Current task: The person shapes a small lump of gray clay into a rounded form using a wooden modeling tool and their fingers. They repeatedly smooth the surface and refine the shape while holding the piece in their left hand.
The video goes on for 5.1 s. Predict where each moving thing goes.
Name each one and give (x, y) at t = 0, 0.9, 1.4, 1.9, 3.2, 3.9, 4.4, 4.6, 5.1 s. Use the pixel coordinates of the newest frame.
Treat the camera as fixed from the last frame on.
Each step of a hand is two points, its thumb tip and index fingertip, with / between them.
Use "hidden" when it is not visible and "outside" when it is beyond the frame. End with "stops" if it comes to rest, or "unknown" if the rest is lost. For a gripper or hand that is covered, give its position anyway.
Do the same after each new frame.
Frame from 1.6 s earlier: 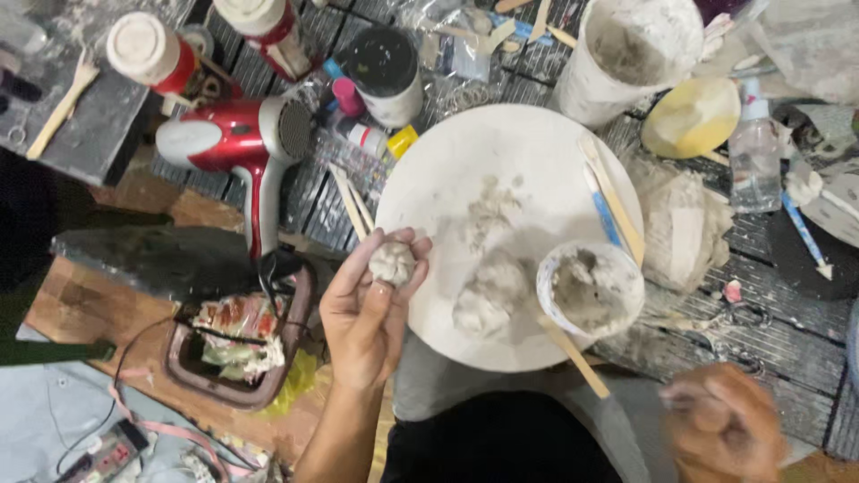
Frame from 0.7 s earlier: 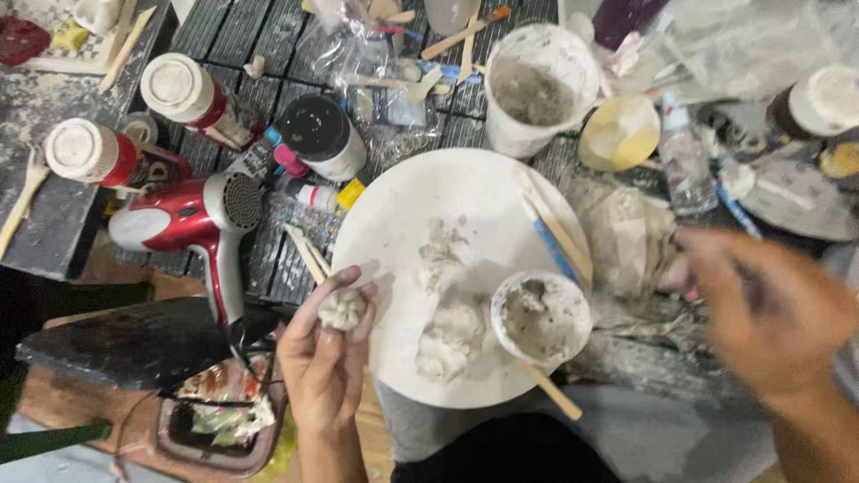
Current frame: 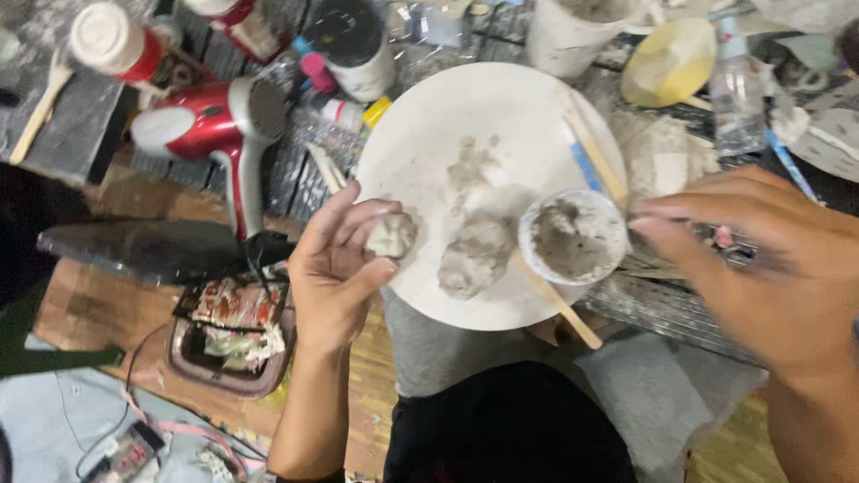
small rounded gray clay figure: (391, 236) (411, 225) (414, 217) (409, 216) (402, 220) stops
tiny pinch of gray clay: hidden hidden hidden hidden (488, 275) (473, 290) (503, 269) (512, 270) (513, 269)
left hand: (394, 264)/(352, 188) (436, 246)/(385, 171) (434, 238)/(393, 168) (427, 239)/(390, 167) (474, 294)/(472, 272) (476, 318)/(472, 302) (491, 300)/(480, 272) (509, 290)/(492, 257) (499, 287)/(492, 269)
right hand: (648, 230)/(656, 208) (464, 201)/(456, 189) (482, 203)/(469, 193) (474, 211)/(465, 205) (521, 284)/(510, 270) (532, 287)/(506, 264) (527, 286)/(520, 252) (535, 285)/(529, 263) (539, 278)/(528, 262)

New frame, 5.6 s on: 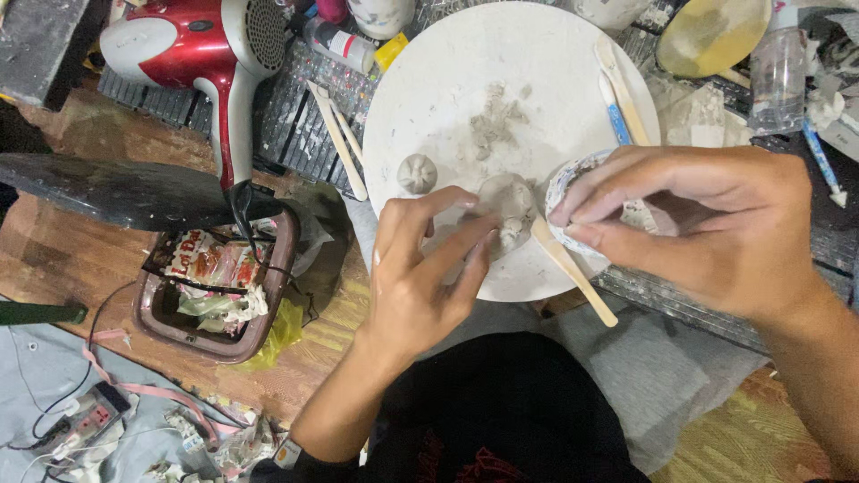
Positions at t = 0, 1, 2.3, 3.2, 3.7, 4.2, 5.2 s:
small rounded gray clay figure: (417, 173) (417, 173) (417, 173) (417, 173) (417, 173) (417, 173) (441, 253)
left hand: (485, 246)/(491, 217) (553, 258)/(563, 231) (567, 389)/(563, 367) (562, 377)/(570, 362) (562, 380)/(579, 366) (520, 384)/(546, 368) (443, 289)/(441, 190)
right hand: (592, 237)/(590, 213) (560, 260)/(639, 203) (570, 367)/(601, 322) (575, 375)/(610, 331) (577, 384)/(577, 339) (561, 385)/(565, 369) (605, 339)/(612, 318)

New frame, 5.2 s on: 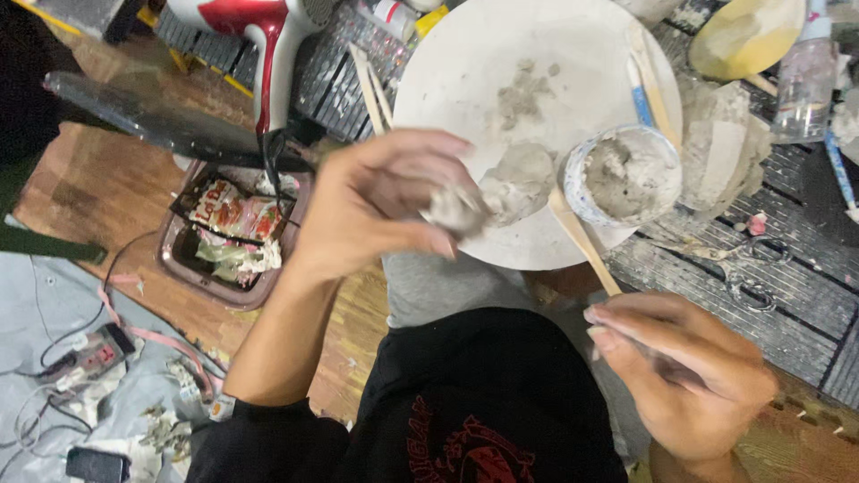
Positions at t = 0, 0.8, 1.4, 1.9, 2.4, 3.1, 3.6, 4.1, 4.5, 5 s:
small rounded gray clay figure: (456, 211) (518, 318) (527, 314) (541, 322) (548, 329) (549, 355) (551, 356) (558, 360) (560, 356) (558, 351)
tiny pinch of gray clay: hidden (581, 368) (585, 367) (574, 355) (561, 372) (563, 391) (547, 391) (552, 395) stops
left hand: (453, 248)/(463, 153) (501, 354)/(529, 252) (510, 344)/(532, 244) (517, 352)/(543, 250) (521, 377)/(538, 266) (521, 407)/(544, 308) (522, 387)/(549, 291) (527, 395)/(554, 292) (531, 392)/(553, 290) (531, 380)/(549, 275)
right hand: (603, 322)/(613, 302) (589, 363)/(604, 343) (590, 348)/(605, 327) (579, 377)/(602, 332) (579, 420)/(609, 376) (567, 415)/(598, 353) (576, 427)/(600, 345) (585, 425)/(593, 386) (580, 447)/(576, 390) (556, 482)/(566, 400)

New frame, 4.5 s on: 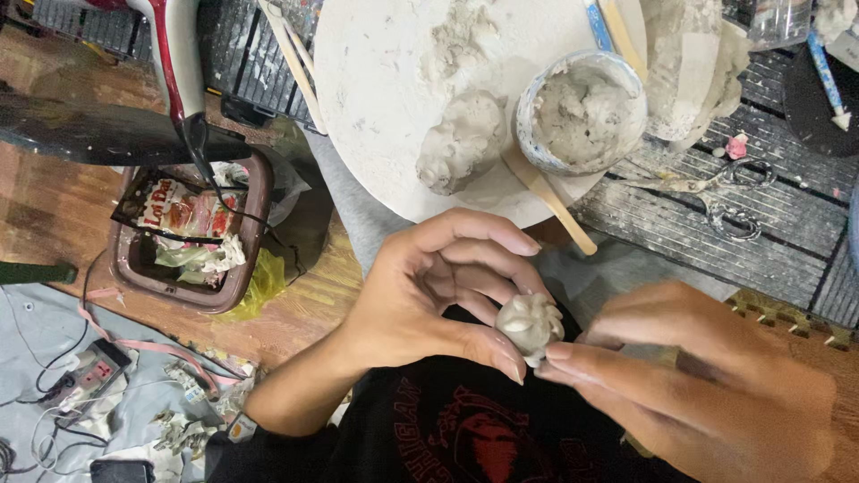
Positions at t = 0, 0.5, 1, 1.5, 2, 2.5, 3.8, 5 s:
small rounded gray clay figure: (529, 325) (525, 320) (525, 326) (507, 309) (460, 254) (486, 240) (538, 286) (544, 298)
wooden modeling knife: (550, 200) (550, 200) (550, 200) (550, 200) (531, 176) (578, 245) (683, 396) (679, 401)
left hand: (508, 362)/(523, 250) (506, 350)/(515, 235) (506, 361)/(513, 242) (489, 340)/(492, 244) (445, 265)/(451, 229) (484, 270)/(480, 210) (528, 332)/(539, 239) (539, 349)/(542, 262)
right hand: (567, 406)/(555, 354) (548, 442)/(547, 362) (540, 450)/(566, 364) (596, 345)/(626, 304) (537, 230)/(542, 199) (558, 256)/(581, 257) (753, 443)/(716, 397) (717, 449)/(697, 411)

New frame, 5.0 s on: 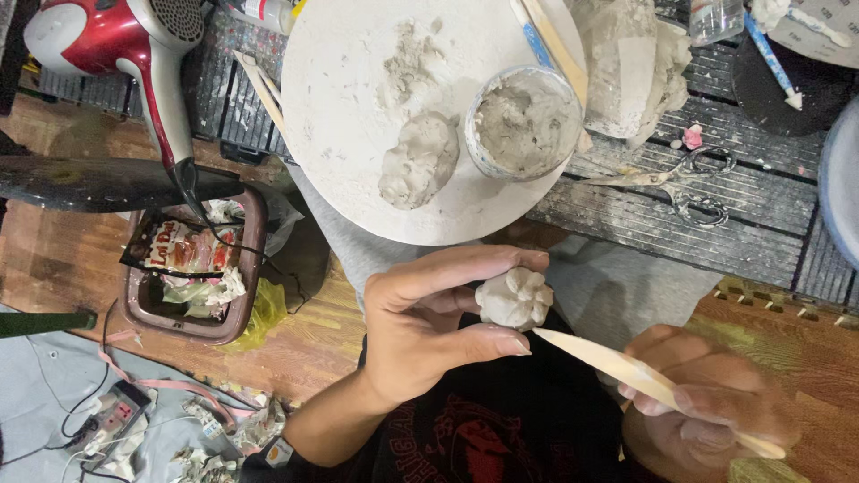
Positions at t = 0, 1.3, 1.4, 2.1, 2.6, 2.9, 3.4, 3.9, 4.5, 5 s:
small rounded gray clay figure: (514, 298) (514, 324) (516, 325) (514, 335) (523, 296) (556, 312) (589, 288) (603, 290) (579, 281) (608, 272)
wooden modeling knife: (655, 388) (655, 414) (652, 412) (666, 412) (704, 382) (712, 377) (728, 391) (719, 387) (719, 370) (745, 331)
left hand: (515, 348)/(507, 264) (508, 379)/(510, 285) (510, 381)/(513, 287) (510, 385)/(514, 295) (515, 321)/(532, 268) (550, 331)/(565, 283) (580, 307)/(598, 264) (588, 312)/(613, 264) (571, 306)/(593, 250) (596, 306)/(613, 234)
right hand: (709, 436)/(684, 398) (694, 439)/(682, 412) (697, 440)/(677, 409) (760, 451)/(681, 422) (746, 398)/(725, 372) (745, 395)/(731, 374) (739, 422)/(741, 394) (724, 412)/(711, 385) (716, 393)/(698, 362) (781, 359)/(758, 340)

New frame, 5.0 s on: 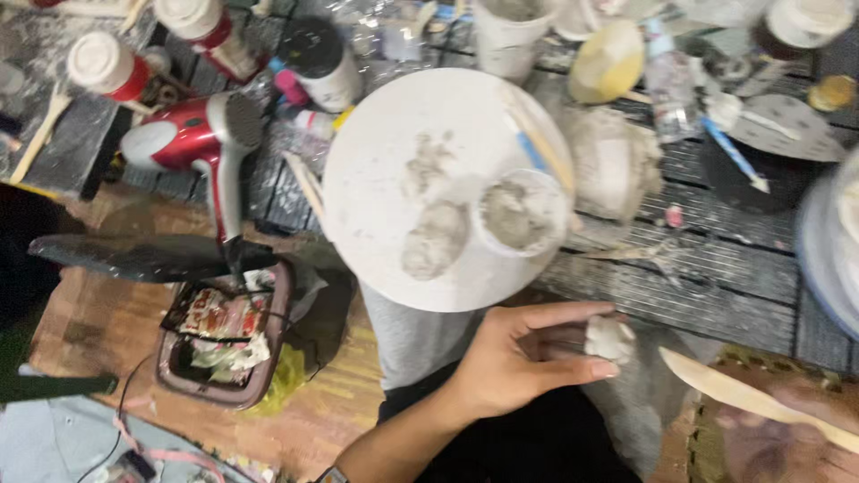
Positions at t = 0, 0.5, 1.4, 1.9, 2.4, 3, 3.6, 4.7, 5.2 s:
small rounded gray clay figure: (609, 339) (582, 320) (598, 336) (598, 342) (601, 347) (590, 357) (502, 335) (467, 253) (479, 254)
wooden modeling knife: (762, 402) (773, 399) (764, 429) (756, 436) (758, 446) outside (586, 244) (576, 229) (674, 227)
left hand: (600, 372)/(611, 303) (572, 354)/(584, 282) (585, 374)/(595, 290) (585, 381)/(593, 303) (588, 385)/(600, 306) (576, 392)/(590, 317) (496, 355)/(511, 311) (455, 267)/(470, 225) (493, 295)/(488, 226)
right hand: (808, 434)/(781, 412) (848, 448)/(818, 418) (813, 452)/(780, 418) (800, 457)/(767, 429) (803, 472)/(763, 438) outside (577, 264)/(564, 238) (570, 241)/(565, 222) (666, 228)/(662, 221)

